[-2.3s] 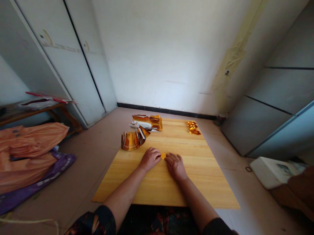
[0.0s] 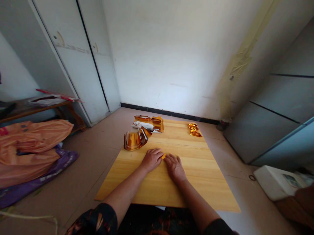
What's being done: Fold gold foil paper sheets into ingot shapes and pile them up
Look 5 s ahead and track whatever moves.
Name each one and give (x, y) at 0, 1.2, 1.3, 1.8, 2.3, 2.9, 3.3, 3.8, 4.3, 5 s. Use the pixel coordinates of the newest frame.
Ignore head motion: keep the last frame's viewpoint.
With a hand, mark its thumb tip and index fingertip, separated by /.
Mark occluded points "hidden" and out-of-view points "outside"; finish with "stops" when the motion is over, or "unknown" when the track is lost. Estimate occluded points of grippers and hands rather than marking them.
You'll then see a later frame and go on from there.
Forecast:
gold foil paper sheet: (164, 157) (161, 165) (161, 165) (161, 165) (162, 166) (163, 165) (162, 167) (163, 168) stops
left hand: (161, 159)/(164, 155) (158, 167)/(162, 162) (158, 167)/(162, 163) (156, 166)/(158, 164) (157, 168)/(159, 167) (158, 165)/(160, 159) (155, 166)/(160, 162) (156, 168)/(160, 166) stops
right hand: (168, 164)/(163, 159) (165, 174)/(159, 168) (165, 175)/(159, 168) (168, 173)/(162, 169) (168, 170)/(166, 170) (168, 171)/(165, 171) (168, 172)/(165, 173) (170, 170)/(167, 165) stops

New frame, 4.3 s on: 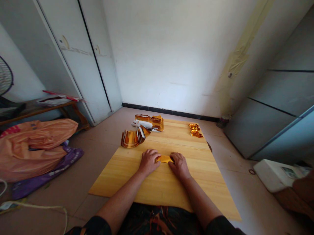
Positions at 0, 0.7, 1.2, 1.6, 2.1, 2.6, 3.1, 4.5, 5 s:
gold foil paper sheet: (165, 159) (165, 159) (165, 160) (164, 159) (165, 157) (166, 155) (166, 155) (165, 154) (167, 152)
left hand: (158, 161)/(161, 156) (157, 161)/(159, 157) (156, 159)/(159, 159) (157, 158)/(158, 161) (158, 162)/(160, 164) (158, 160)/(159, 162) (160, 161)/(163, 161) (159, 155)/(158, 156) (162, 152)/(160, 153)
right hand: (171, 161)/(169, 157) (172, 162)/(169, 156) (172, 161)/(169, 156) (172, 162)/(168, 155) (170, 160)/(169, 161) (172, 158)/(170, 159) (172, 158)/(172, 161) (172, 155)/(172, 156) (175, 154)/(174, 155)

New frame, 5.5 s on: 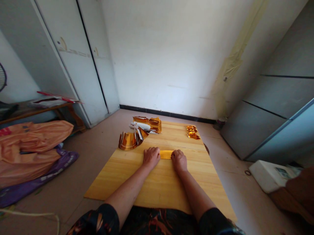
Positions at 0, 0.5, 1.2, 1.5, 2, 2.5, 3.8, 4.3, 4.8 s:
left hand: (159, 154)/(159, 154) (164, 159)/(163, 161) (163, 163)/(164, 159) (163, 162)/(165, 158) (162, 151)/(163, 153) (162, 152)/(163, 145) (162, 153)/(163, 152) stops
right hand: (174, 154)/(172, 156) (172, 156)/(169, 159) (171, 157)/(171, 157) (175, 157)/(172, 156) (173, 152)/(169, 148) (175, 153)/(172, 146) (174, 154)/(171, 151) (173, 153)/(171, 151) (172, 156)/(171, 146)

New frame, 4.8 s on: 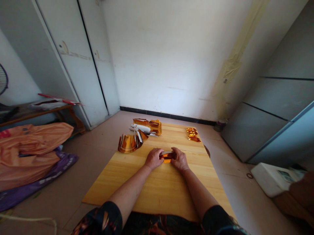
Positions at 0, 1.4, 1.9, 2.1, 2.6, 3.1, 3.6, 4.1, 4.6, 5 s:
gold foil paper sheet: (167, 157) (166, 159) (167, 160) (167, 160) (167, 161) (167, 160) (165, 163) (164, 162) (166, 163) (167, 162)
left hand: (162, 158)/(164, 153) (158, 163)/(162, 163) (165, 164)/(168, 164) (165, 164)/(167, 165) (164, 165)/(167, 165) (163, 163)/(166, 165) (161, 163)/(161, 165) (162, 163)/(163, 163) (160, 163)/(162, 164) (162, 165)/(165, 163)
right hand: (172, 159)/(171, 149) (171, 169)/(170, 162) (171, 166)/(170, 162) (172, 160)/(171, 162) (171, 157)/(168, 152) (172, 157)/(168, 154) (168, 162)/(164, 159) (168, 162)/(165, 159) (173, 165)/(169, 163) (173, 166)/(169, 163)

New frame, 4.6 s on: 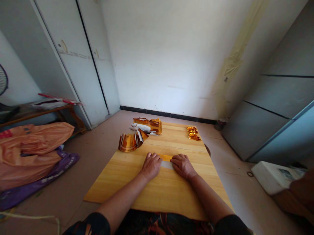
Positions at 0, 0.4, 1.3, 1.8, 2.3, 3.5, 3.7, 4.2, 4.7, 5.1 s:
left hand: (160, 162)/(162, 163) (162, 164)/(165, 162) (162, 165)/(166, 159) (166, 167)/(166, 163) (166, 164)/(165, 165) (163, 167)/(169, 165) (164, 168)/(168, 167) (165, 168)/(167, 167) (162, 161)/(162, 163) (161, 161)/(162, 164)
right hand: (173, 164)/(170, 161) (173, 165)/(170, 162) (173, 168)/(170, 162) (172, 169)/(170, 164) (172, 167)/(170, 164) (170, 160)/(171, 161) (170, 161)/(171, 161) (174, 160)/(171, 160) (167, 168)/(165, 169) (164, 168)/(162, 167)

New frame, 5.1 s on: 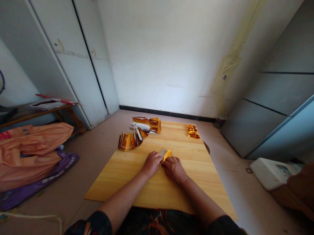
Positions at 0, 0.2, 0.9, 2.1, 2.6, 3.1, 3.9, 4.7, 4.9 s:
left hand: (160, 159)/(162, 162) (160, 162)/(163, 165) (162, 167)/(164, 166) (162, 163)/(162, 165) (160, 166)/(162, 166) stops
right hand: (164, 166)/(162, 165) (166, 167)/(163, 166) (165, 165)/(165, 166) (169, 165)/(165, 161) (166, 163)/(165, 164) (165, 159)/(167, 161) (165, 158)/(166, 160) stops

